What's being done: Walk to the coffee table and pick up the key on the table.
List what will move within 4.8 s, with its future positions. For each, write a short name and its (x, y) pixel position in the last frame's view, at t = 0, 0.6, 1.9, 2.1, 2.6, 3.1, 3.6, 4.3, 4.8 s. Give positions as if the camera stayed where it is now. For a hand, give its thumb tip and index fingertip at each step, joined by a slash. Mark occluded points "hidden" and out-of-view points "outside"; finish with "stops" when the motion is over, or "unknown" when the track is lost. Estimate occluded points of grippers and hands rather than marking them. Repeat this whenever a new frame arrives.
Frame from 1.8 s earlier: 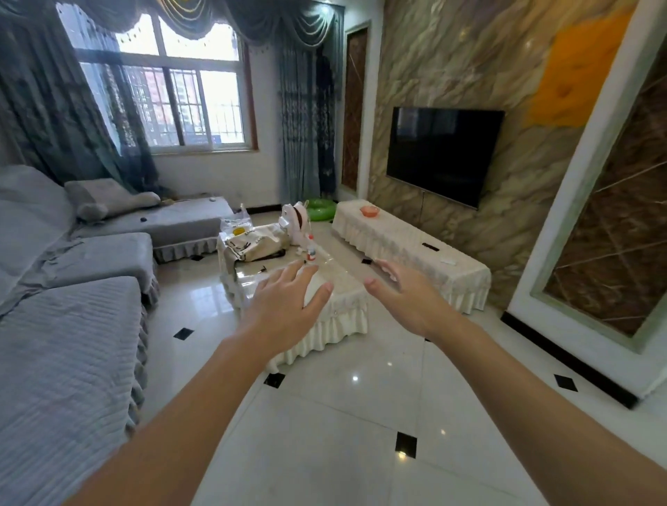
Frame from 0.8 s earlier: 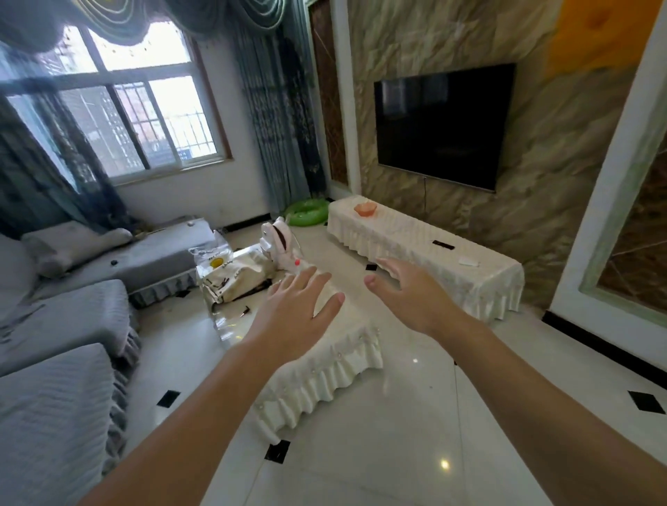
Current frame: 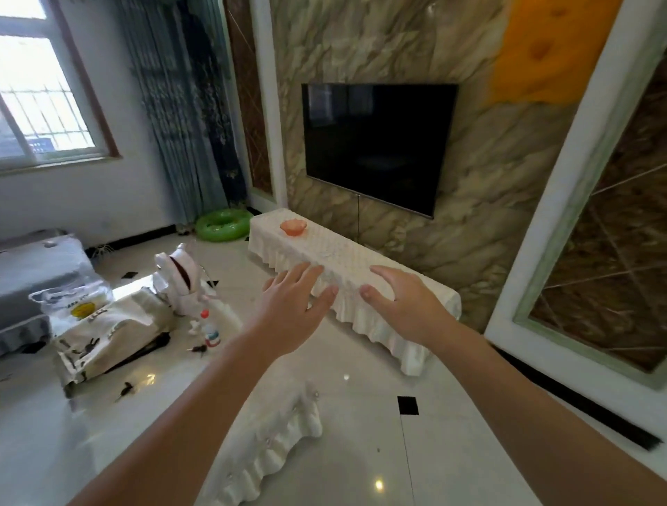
left hand: (334, 286)/(322, 265) (373, 224)/(363, 216) (307, 171)/(299, 170) (292, 173)/(283, 173) (251, 178)/(238, 180) (202, 191)/(188, 194) (153, 208)/(136, 216) (143, 239)/(132, 255) (150, 256)/(139, 273)
right hand: (362, 282)/(370, 264) (391, 220)/(396, 215) (319, 170)/(320, 165) (304, 171)/(303, 168) (262, 175)/(255, 172) (211, 183)/(201, 181) (159, 201)/(145, 203) (133, 239)/(117, 251) (141, 256)/(125, 268)

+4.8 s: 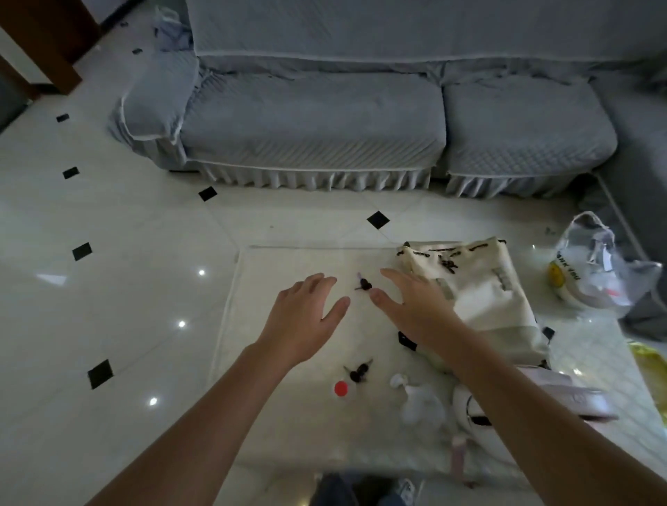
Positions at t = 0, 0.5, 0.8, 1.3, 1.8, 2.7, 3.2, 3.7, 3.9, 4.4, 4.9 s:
bunch of black-headed keys: (360, 372) (360, 372) (360, 372) (359, 369) (362, 370) (337, 346) (327, 317) (330, 315) (331, 315) (332, 316) (340, 321)
bunch of black-headed keys: (364, 284) (364, 284) (364, 284) (364, 284) (364, 284) (364, 284) (364, 284) (364, 284) (364, 284) (362, 290) (376, 316)
left hand: (345, 297)/(334, 275) (341, 341)/(339, 335) (337, 354)/(334, 349) (354, 368)/(352, 356) (367, 379)/(363, 364) (334, 339)/(332, 340) (326, 317)/(324, 319) (327, 316)/(326, 319) (329, 316)/(327, 319) (330, 315)/(328, 319) (338, 321)/(336, 323)
right hand: (372, 287)/(382, 265) (365, 344)/(372, 333) (360, 363)/(367, 353) (363, 351)/(369, 342) (367, 351)/(372, 343) (357, 329)/(361, 320) (354, 300)/(360, 290) (363, 303)/(365, 282) (365, 301)/(368, 287) (365, 295)/(363, 293) (384, 320)/(382, 321)

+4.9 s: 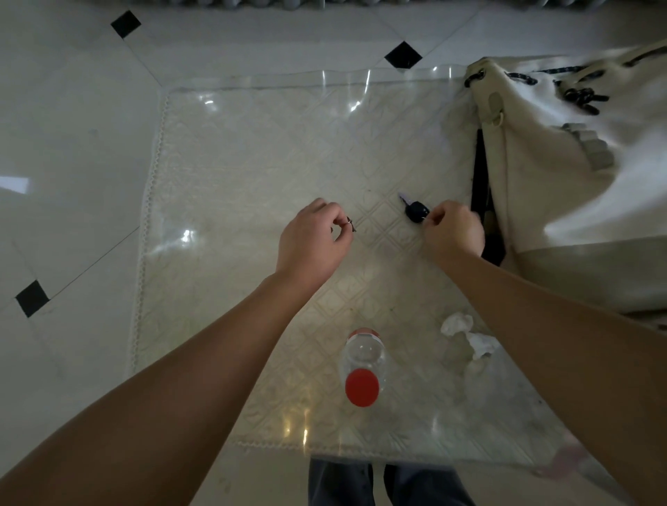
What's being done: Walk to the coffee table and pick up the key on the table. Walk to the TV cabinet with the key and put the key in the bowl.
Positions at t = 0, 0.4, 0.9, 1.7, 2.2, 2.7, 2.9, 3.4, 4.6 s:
bunch of black-headed keys: (350, 224) (361, 261) (391, 233) hidden hidden hidden hidden hidden hidden
bunch of black-headed keys: (416, 211) (401, 255) (472, 232) hidden hidden hidden hidden hidden hidden
left hand: (346, 224)/(342, 229) (356, 257)/(351, 260) (373, 218)/(364, 224) unknown
right hand: (434, 218)/(431, 221) (414, 252)/(413, 254) (520, 211)/(522, 214) unknown

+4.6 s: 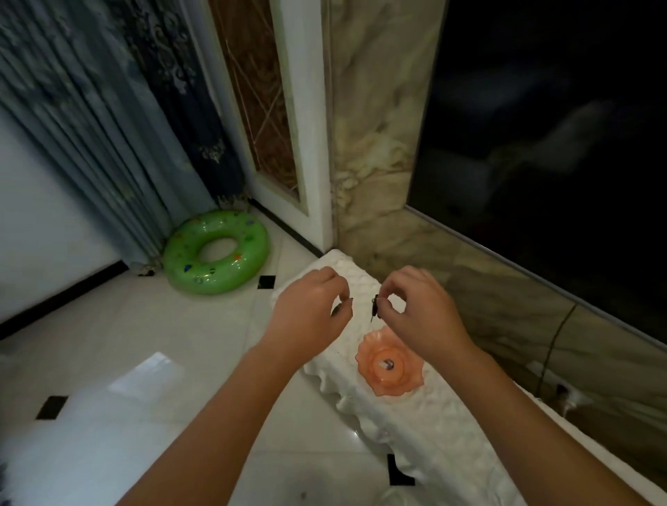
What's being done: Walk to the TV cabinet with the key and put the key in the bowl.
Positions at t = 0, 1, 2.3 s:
bunch of black-headed keys: (338, 308) (369, 257) hidden
bunch of black-headed keys: (375, 307) (383, 267) (390, 360)
left hand: (349, 300)/(344, 302) (370, 251)/(367, 251) (385, 349)/(382, 348)
right hand: (380, 300)/(381, 300) (389, 267)/(389, 267) (394, 362)/(392, 362)

